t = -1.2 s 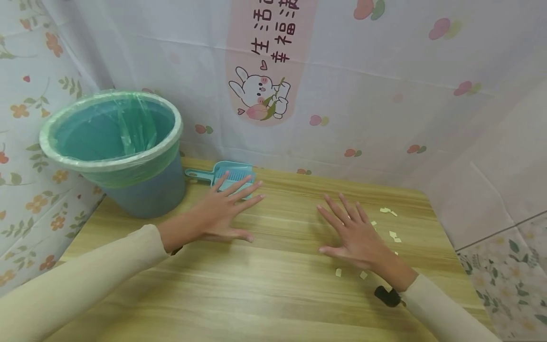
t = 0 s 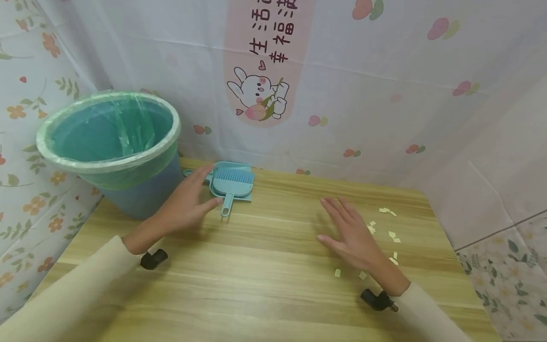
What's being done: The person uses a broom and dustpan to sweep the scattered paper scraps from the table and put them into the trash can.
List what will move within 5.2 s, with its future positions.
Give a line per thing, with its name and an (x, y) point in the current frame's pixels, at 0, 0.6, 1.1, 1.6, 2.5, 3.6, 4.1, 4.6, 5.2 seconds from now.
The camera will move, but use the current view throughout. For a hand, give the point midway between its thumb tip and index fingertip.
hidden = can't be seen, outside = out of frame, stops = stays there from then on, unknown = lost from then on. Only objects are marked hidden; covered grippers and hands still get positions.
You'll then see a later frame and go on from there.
light blue dustpan: (229, 181) (229, 181) (229, 181) (229, 181) (233, 179) (240, 192) (243, 208) (244, 224) (245, 228)
small light blue hand broom: (231, 187) (231, 187) (231, 187) (231, 187) (235, 186) (242, 199) (245, 215) (245, 231) (246, 236)
left hand: (220, 181) (201, 181) (206, 179) (208, 176) (206, 177) (205, 188) (206, 204) (208, 220) (209, 225)
right hand: (322, 218) (272, 211) (243, 211) (235, 206) (231, 206) (237, 229) (239, 247) (240, 267) (244, 272)

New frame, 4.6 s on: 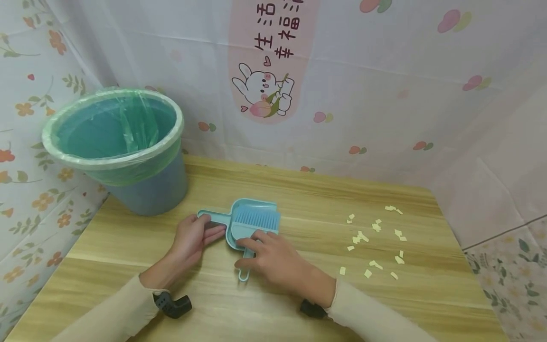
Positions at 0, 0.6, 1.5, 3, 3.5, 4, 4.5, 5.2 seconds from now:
small light blue hand broom: (250, 229) (252, 234) (251, 234) (252, 228) (275, 218) (293, 224) (297, 226) (302, 229)
left hand: (213, 218) (214, 222) (221, 217) (224, 229) stops
right hand: (245, 264) (248, 269) (248, 271) (259, 246) (279, 224) (301, 214) (306, 215) (307, 222)

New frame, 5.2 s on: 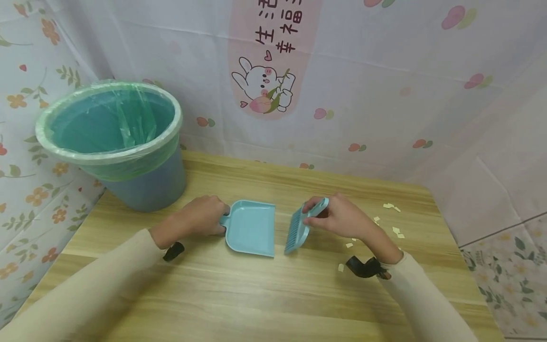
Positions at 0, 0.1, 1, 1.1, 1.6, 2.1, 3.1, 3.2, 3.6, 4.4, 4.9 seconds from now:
small light blue hand broom: (302, 226) (303, 226) (304, 226) (304, 226) (305, 226) (305, 226) (317, 221) (323, 221) (353, 224) (391, 234) (374, 231)
bunch of yellow paper scraps: (376, 221) (376, 221) (376, 221) (376, 221) (376, 221) (376, 221) (376, 221) (376, 221) (368, 227) (359, 232) (357, 232)
right hand: (307, 220) (308, 219) (311, 219) (311, 219) (312, 219) (312, 219) (323, 212) (329, 211) (360, 212) (395, 221) (374, 220)

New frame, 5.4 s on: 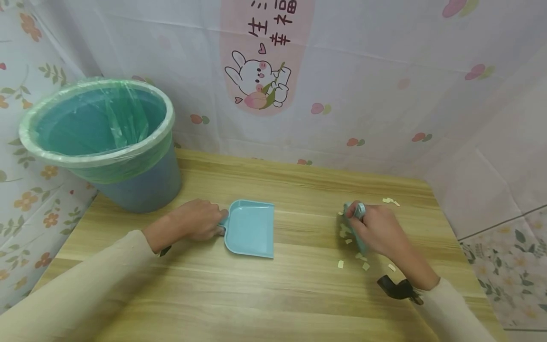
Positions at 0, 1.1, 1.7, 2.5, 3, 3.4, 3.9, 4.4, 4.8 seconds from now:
small light blue hand broom: (355, 227) (332, 204) (308, 210) (317, 220) (312, 213) (313, 205) (297, 214) (270, 206) (284, 205)
bunch of yellow paper scraps: (345, 232) (312, 229) (312, 229) (305, 234) (303, 232) (302, 231) (299, 236) (261, 224) (232, 235)
right hand: (352, 216) (335, 197) (314, 215) (320, 216) (315, 206) (317, 202) (298, 210) (269, 201) (289, 194)

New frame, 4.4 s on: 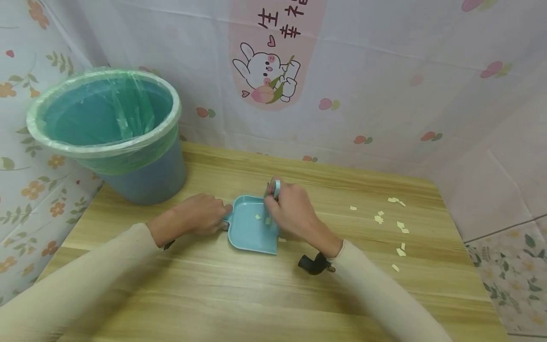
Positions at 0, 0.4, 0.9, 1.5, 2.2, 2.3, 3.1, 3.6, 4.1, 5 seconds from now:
light blue dustpan: (252, 224) (252, 224) (253, 223) (251, 220) (251, 204) (250, 200) (240, 155) (202, 133) (148, 116) (119, 106)
small light blue hand broom: (275, 202) (290, 201) (300, 219) (306, 222) stops
bunch of yellow paper scraps: (266, 220) (236, 230) (236, 230) (235, 226) (233, 211) (231, 207) (217, 168) (180, 150) (129, 137) (112, 133)
left hand: (227, 223) (227, 223) (227, 223) (225, 220) (222, 205) (222, 201) (201, 161) (156, 144) (97, 135) unknown
right hand: (275, 197) (295, 191) (303, 208) (312, 210) stops

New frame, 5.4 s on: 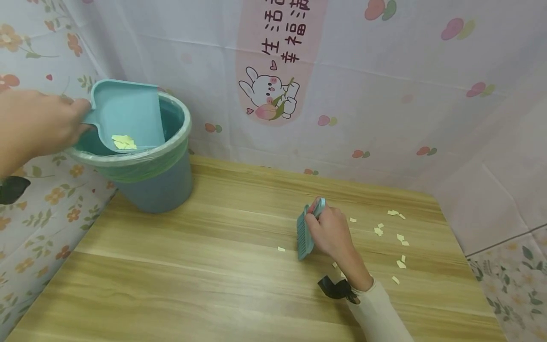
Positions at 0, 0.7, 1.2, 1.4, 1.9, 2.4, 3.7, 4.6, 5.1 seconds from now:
light blue dustpan: (127, 117) (140, 115) (119, 103) (113, 102) (144, 107) (193, 134) (248, 224) (251, 235) (251, 237)
left hand: (80, 121) (84, 97) (71, 116) (67, 115) (99, 118) (147, 146) (218, 224) (226, 235) (226, 236)

